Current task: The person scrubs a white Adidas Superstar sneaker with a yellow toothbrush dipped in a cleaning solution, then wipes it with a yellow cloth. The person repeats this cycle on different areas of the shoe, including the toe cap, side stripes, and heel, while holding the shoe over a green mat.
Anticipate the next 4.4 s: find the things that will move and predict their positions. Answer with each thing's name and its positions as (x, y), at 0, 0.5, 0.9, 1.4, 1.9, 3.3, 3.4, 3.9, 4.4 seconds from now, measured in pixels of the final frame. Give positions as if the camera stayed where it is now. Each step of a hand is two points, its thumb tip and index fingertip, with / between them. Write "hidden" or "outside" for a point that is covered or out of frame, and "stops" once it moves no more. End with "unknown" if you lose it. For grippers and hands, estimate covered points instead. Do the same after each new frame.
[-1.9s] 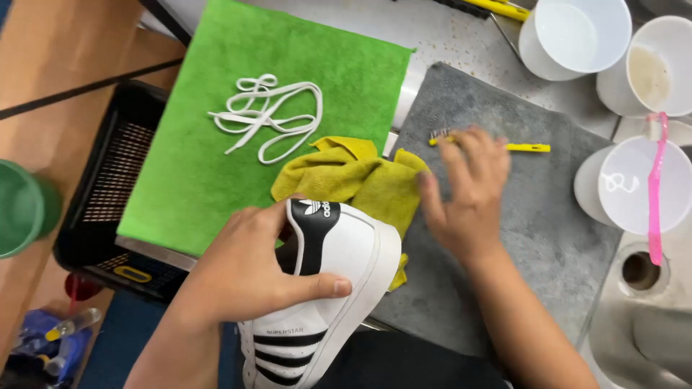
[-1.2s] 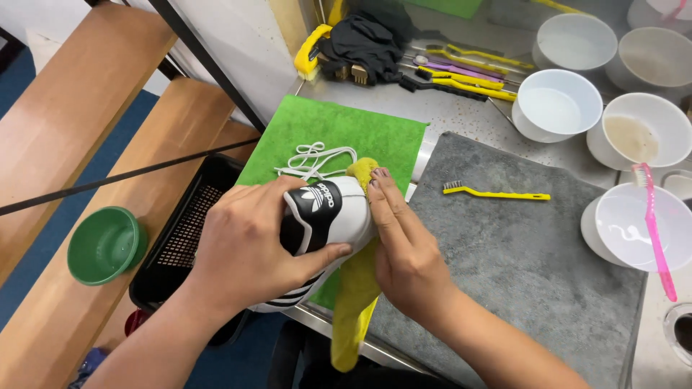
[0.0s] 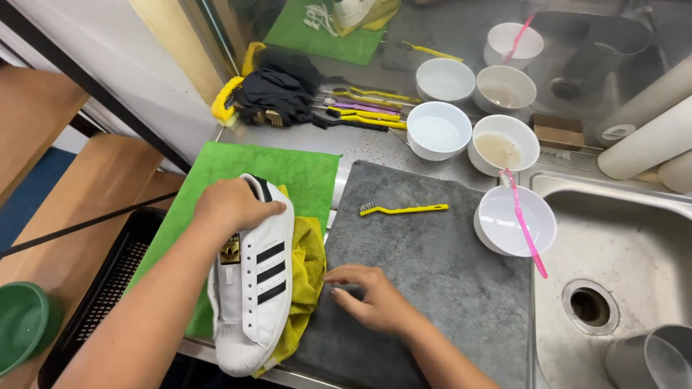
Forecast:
white Adidas sneaker with black stripes: (254, 276) (248, 266) (268, 263) (295, 262) (310, 291) stops
yellow toothbrush: (403, 210) (403, 210) (403, 209) (416, 194) (489, 126) (383, 251) (398, 223) (385, 258) (400, 244)
left hand: (285, 206)/(249, 212) (319, 260)/(320, 257) (300, 314)/(332, 240) (316, 217)/(303, 203) (308, 243)/(318, 238) (325, 248)/(319, 239) (327, 250)/(320, 243) (322, 248)/(318, 240) (321, 248)/(319, 242)
right hand: (332, 290)/(323, 284) (434, 232)/(415, 235) (408, 219)/(404, 205) (424, 208)/(418, 198) (480, 126)/(482, 131) (357, 264)/(376, 257) (368, 237)/(388, 230) (354, 275)/(379, 266) (370, 256)/(391, 251)

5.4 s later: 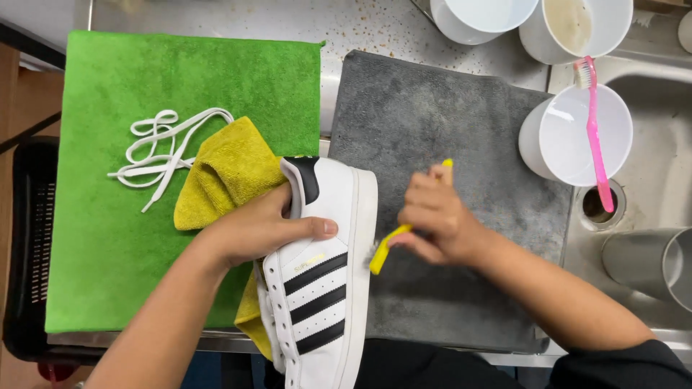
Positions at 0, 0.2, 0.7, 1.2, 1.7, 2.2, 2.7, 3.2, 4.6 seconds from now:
yellow toothbrush: (411, 219) (422, 198) (399, 199) (408, 146) (405, 146) (397, 195) (417, 161) (422, 161) (403, 199)
right hand: (384, 244)/(407, 231) (389, 217)/(416, 209) (377, 235)/(400, 217) (378, 173)/(406, 168) (377, 175)/(404, 165) (372, 228)/(400, 213) (381, 188)/(411, 178) (388, 187)/(418, 177) (368, 227)/(401, 219)

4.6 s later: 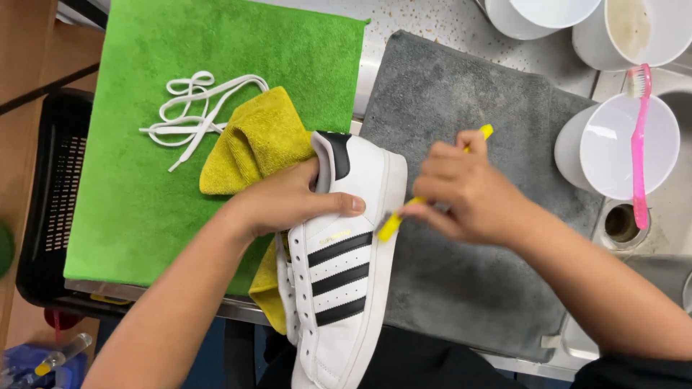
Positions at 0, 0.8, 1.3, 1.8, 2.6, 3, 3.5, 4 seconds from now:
white Adidas sneaker with black stripes: (345, 259) (346, 257) (343, 260) (137, 227) (203, 286) (126, 248) outside (68, 355)
yellow cloth: (257, 155) (257, 155) (257, 155) (312, 212) (293, 164) (296, 212) (292, 202) (287, 214)
yellow toothbrush: (435, 185) (458, 185) (465, 173) (473, 152) stops
left hand: (363, 206)/(343, 173) (368, 204)/(347, 169) (362, 203)/(348, 165) (83, 178)/(81, 141) (210, 271)/(134, 197) (94, 221)/(27, 153) outside outside/(30, 238)
right hand: (396, 208)/(429, 205) (427, 199)/(452, 199) (435, 175)/(455, 188) (279, 171)/(308, 140) (293, 215)/(236, 195) (301, 298)/(269, 303) (274, 313)/(258, 293) (271, 340)/(249, 327)

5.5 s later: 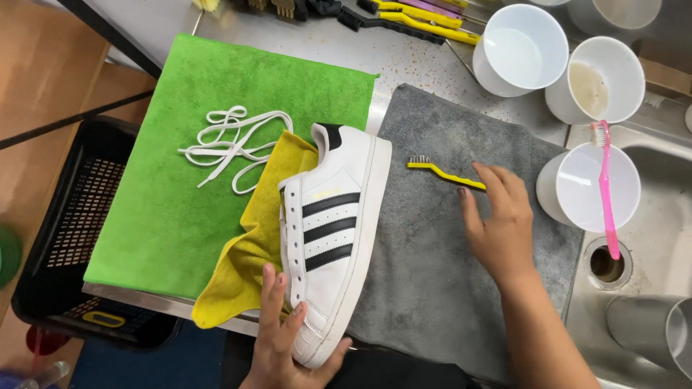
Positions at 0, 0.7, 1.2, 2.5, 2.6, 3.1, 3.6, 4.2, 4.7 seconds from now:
white Adidas sneaker with black stripes: (333, 232) (333, 217) (332, 220) (338, 217) (336, 219) (335, 216) stops
yellow toothbrush: (460, 178) (575, 52) (558, 62) (443, 115) (419, 171) (432, 159) (448, 128) (407, 158) (434, 130)
left hand: (348, 344)/(303, 310) (375, 317)/(350, 238) (342, 309)/(344, 248) (346, 317)/(354, 238) (344, 320)/(350, 241) (341, 315)/(347, 236) (340, 312)/(345, 235) stops
right hand: (468, 190)/(475, 167) (570, 56)/(565, 53) (558, 60)/(551, 75) (407, 142)/(435, 136) (390, 203)/(423, 190) (401, 183)/(429, 177) (411, 148)/(433, 153) (380, 190)/(407, 182) (401, 153)/(427, 156)

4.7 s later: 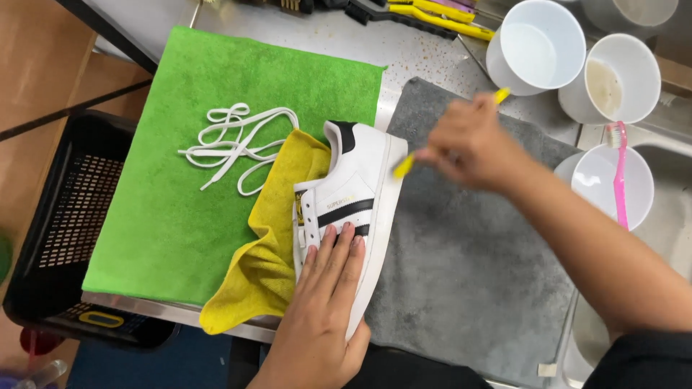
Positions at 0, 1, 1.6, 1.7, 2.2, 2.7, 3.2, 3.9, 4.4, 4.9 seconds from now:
white Adidas sneaker with black stripes: (346, 221) (346, 222) (343, 228) (351, 234) (350, 240) (219, 285) (288, 316) (305, 306) (246, 280) (354, 210)
yellow cloth: (268, 238) (268, 238) (268, 238) (268, 238) (268, 238) (268, 238) (410, 234) (373, 251) (364, 233) (393, 252)
yellow toothbrush: (451, 134) (424, 198) (464, 133) (480, 138) (468, 159) (468, 159) (468, 159) (468, 159) (468, 159) (471, 153)
left hand: (358, 317)/(363, 242) (357, 320)/(362, 245) (361, 318)/(360, 244) (388, 326)/(333, 247) (353, 243)/(294, 213) (194, 363)/(212, 282) (283, 371)/(237, 273) (312, 332)/(267, 275) (243, 315)/(191, 248) (354, 207)/(330, 176)
right hand: (416, 158)/(443, 161) (392, 224)/(426, 223) (429, 134)/(450, 155) (458, 126)/(475, 156) (404, 249)/(375, 243) outside/(292, 331) (452, 191)/(460, 180) (387, 320)/(357, 314) (399, 240)/(387, 227) (475, 163)/(477, 144)

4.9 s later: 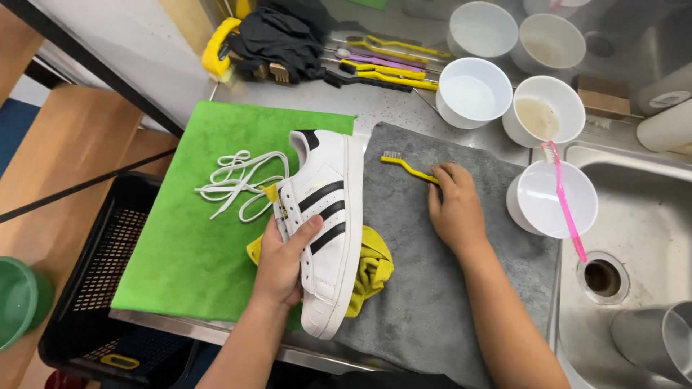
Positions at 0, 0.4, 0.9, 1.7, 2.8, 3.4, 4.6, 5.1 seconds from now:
yellow toothbrush: (427, 176) (431, 172) (434, 170) (502, 99) (371, 209) (381, 168) (358, 216) (373, 165)
right hand: (433, 184)/(433, 169) (442, 179)/(436, 175) (441, 175)/(440, 167) (505, 103)/(506, 100) (356, 237)/(383, 220) (364, 190)/(394, 180) (342, 248)/(372, 226) (358, 186)/(389, 178)

